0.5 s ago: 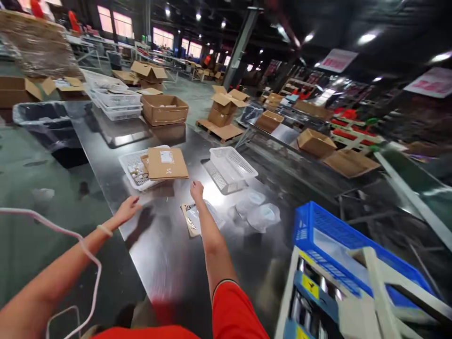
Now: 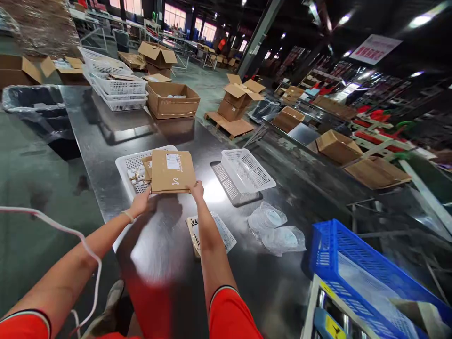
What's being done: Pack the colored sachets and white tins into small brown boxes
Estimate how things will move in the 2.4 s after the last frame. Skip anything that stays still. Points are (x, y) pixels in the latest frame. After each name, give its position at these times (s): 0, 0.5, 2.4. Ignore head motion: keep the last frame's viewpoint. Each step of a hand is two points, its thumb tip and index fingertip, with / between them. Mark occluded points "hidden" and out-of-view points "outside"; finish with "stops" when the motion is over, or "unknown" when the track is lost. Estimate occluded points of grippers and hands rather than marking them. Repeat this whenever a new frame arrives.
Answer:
small brown cardboard box: (173, 171) (170, 196) (187, 321)
small brown cardboard box: hidden (171, 223) (167, 199)
left hand: (152, 200)/(152, 188) (149, 213)/(148, 205) (180, 294)/(179, 288)
right hand: (188, 183)/(192, 181) (189, 213)/(193, 209) unknown

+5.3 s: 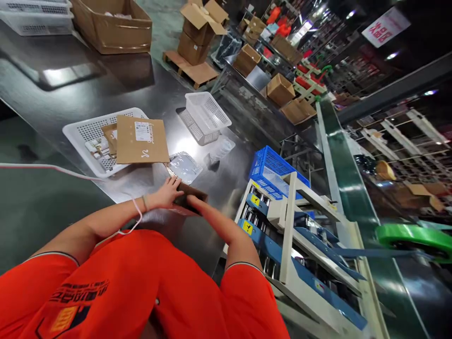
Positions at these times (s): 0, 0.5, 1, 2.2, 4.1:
small brown cardboard box: (188, 199) (171, 194) hidden (175, 199) (179, 193)
silvery flat sachet: (186, 167) (186, 167) (186, 167) (193, 164) (180, 194)
small white tins: hidden hidden (99, 145) (173, 197) hidden
left hand: (179, 207)/(183, 195) (157, 205)/(163, 189) unknown

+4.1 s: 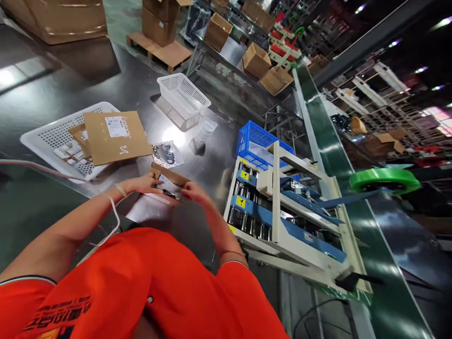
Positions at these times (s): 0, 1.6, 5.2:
small brown cardboard box: (168, 184) (279, 182) (375, 231)
small brown cardboard box: (117, 137) hidden (169, 194)
left hand: (163, 191)/(162, 184) (246, 195)/(255, 176) (152, 196)/(161, 171)

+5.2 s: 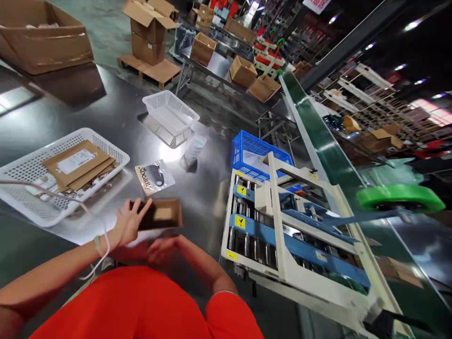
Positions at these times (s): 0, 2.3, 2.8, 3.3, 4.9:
small brown cardboard box: (157, 221) (141, 224) (147, 217) (151, 222) (145, 219)
Sbeauty printed sachet: (155, 176) (155, 176) (155, 176) hidden (139, 215)
small white tins: hidden (63, 200) (122, 188) (146, 221) hidden
left hand: (135, 228)/(146, 198) (141, 239)/(141, 208) (135, 235)/(133, 204) (135, 235)/(135, 203) (128, 211)/(119, 207)

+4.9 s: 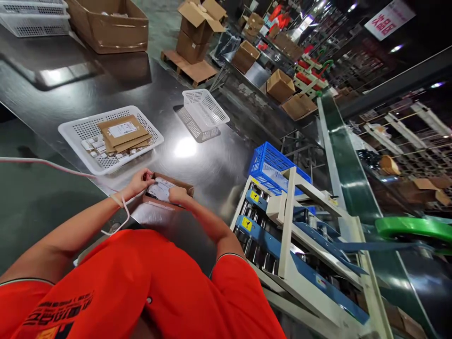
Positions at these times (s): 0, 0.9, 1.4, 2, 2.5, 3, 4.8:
small brown cardboard box: (168, 193) (169, 191) (170, 192) (165, 189) (166, 195) (218, 190) (389, 318)
Sbeauty printed sachet: (160, 190) (157, 190) (162, 188) (169, 185) hidden hidden hidden
left hand: (158, 181)/(151, 176) (160, 181)/(151, 176) (167, 194)/(158, 185) (163, 190)/(156, 180) (158, 204)/(163, 178) (220, 193)/(229, 178) outside
right hand: (165, 195)/(166, 192) (158, 191)/(154, 187) (161, 198)/(159, 195) (178, 182)/(184, 173) (179, 209)/(184, 186) (201, 242)/(203, 238) outside

